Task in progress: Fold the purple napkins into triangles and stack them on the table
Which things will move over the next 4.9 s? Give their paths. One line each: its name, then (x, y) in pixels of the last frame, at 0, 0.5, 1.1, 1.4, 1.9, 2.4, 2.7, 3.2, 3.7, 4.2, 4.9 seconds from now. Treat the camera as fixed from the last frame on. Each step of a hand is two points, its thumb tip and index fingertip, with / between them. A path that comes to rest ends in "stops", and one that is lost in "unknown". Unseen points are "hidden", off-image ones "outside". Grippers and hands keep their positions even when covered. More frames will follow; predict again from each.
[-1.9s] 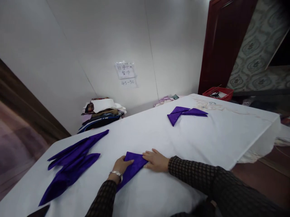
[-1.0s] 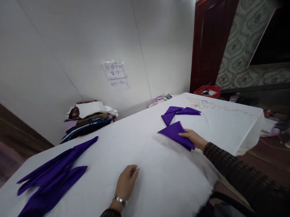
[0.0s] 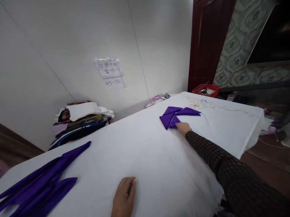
purple napkin folded into a triangle: (174, 122) (173, 124) (172, 126) (173, 127) (173, 128) (172, 127) (172, 127) (174, 130) stops
left hand: (135, 183)/(136, 181) (135, 183)/(136, 181) (135, 183)/(136, 181) (135, 183)/(136, 181) (134, 183)/(136, 180) (134, 183)/(135, 180) (135, 183)/(136, 180) (134, 183)/(135, 181) (135, 183)/(136, 181) (126, 188)/(127, 184) outside
right hand: (178, 126)/(177, 126) (176, 128)/(175, 129) (173, 132)/(172, 128) (173, 134)/(173, 129) (175, 136)/(175, 128) (178, 133)/(176, 129) (176, 134)/(176, 128) (167, 125)/(169, 120) (167, 126)/(169, 121) (169, 139)/(168, 131) outside

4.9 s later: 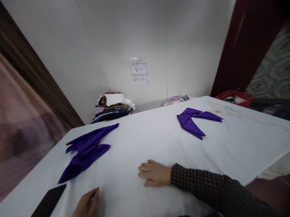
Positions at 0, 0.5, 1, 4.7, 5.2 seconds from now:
right hand: (145, 188)/(138, 178) (149, 187)/(144, 179) (154, 181)/(148, 171) (209, 130)/(208, 126) (184, 156)/(178, 153)

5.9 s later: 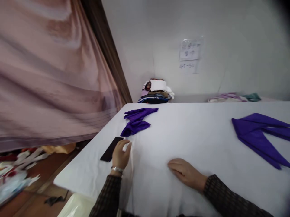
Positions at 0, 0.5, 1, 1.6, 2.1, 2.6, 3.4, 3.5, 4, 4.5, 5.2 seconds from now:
purple cloth napkin: (135, 127) (138, 127) (150, 134) (171, 144) (169, 149) (163, 148) (168, 153) (167, 151) (175, 148) (168, 148) (171, 150)
left hand: (130, 143)/(130, 141) (133, 127)/(129, 125) unknown
right hand: (173, 170)/(167, 168) (175, 171)/(169, 170) (181, 150)/(175, 140) (183, 152)/(177, 144) (181, 149)/(180, 141) (176, 159)/(173, 154) (187, 173)/(188, 175) (194, 167)/(194, 168) (241, 147)/(237, 149) (199, 156)/(193, 148) (191, 156)/(185, 155)

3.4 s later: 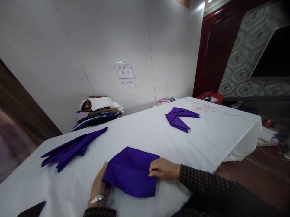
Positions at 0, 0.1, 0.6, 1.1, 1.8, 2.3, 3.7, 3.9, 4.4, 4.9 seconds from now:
purple cloth napkin: (132, 172) (131, 171) (135, 163) (128, 169) (131, 168) (154, 147) (141, 151) (142, 160) (142, 158) (142, 149)
right hand: (149, 176)/(151, 177) (151, 165)/(153, 167) (169, 131)/(169, 133) (153, 153)/(148, 149) (144, 156)/(141, 159) (160, 105)/(156, 106) (174, 156)/(170, 158) (178, 160)/(172, 161) (176, 158)/(173, 159) (169, 140)/(169, 142)

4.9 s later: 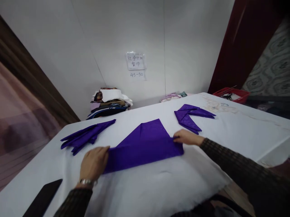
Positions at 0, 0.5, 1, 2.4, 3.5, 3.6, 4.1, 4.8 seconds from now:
purple cloth napkin: (146, 146) (131, 110) (139, 160) (154, 149) (148, 150) stops
left hand: (106, 151)/(109, 146) (52, 119)/(56, 113) (86, 203)/(94, 195) (117, 142)/(118, 142) unknown
right hand: (175, 140)/(176, 142) (195, 101)/(191, 98) (200, 150)/(196, 148) (177, 129)/(178, 130) (178, 157)/(177, 145) (185, 153)/(184, 142) (165, 140)/(165, 132) (164, 169)/(159, 155)

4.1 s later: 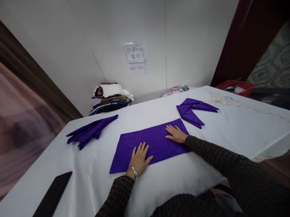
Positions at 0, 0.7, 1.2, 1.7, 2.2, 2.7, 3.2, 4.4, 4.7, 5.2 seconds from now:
purple cloth napkin: (151, 143) (151, 143) (151, 143) (155, 143) (157, 142) (158, 142) (158, 142) (151, 144) (140, 140) (140, 140)
left hand: (152, 156)/(149, 145) (150, 152)/(146, 143) (131, 144)/(128, 139) (120, 136)/(120, 137) (121, 135)/(121, 137) (134, 145)/(132, 140) (133, 166)/(129, 153) (111, 170)/(118, 159) (111, 174)/(118, 163) (142, 163)/(138, 151)
right hand: (167, 134)/(167, 127) (167, 162)/(162, 149) (167, 160)/(161, 148) (172, 148)/(169, 137) (173, 150)/(170, 139) (165, 161)/(160, 148) (167, 169)/(160, 156) (185, 145)/(175, 142) (173, 131)/(166, 128) (154, 157)/(146, 148)

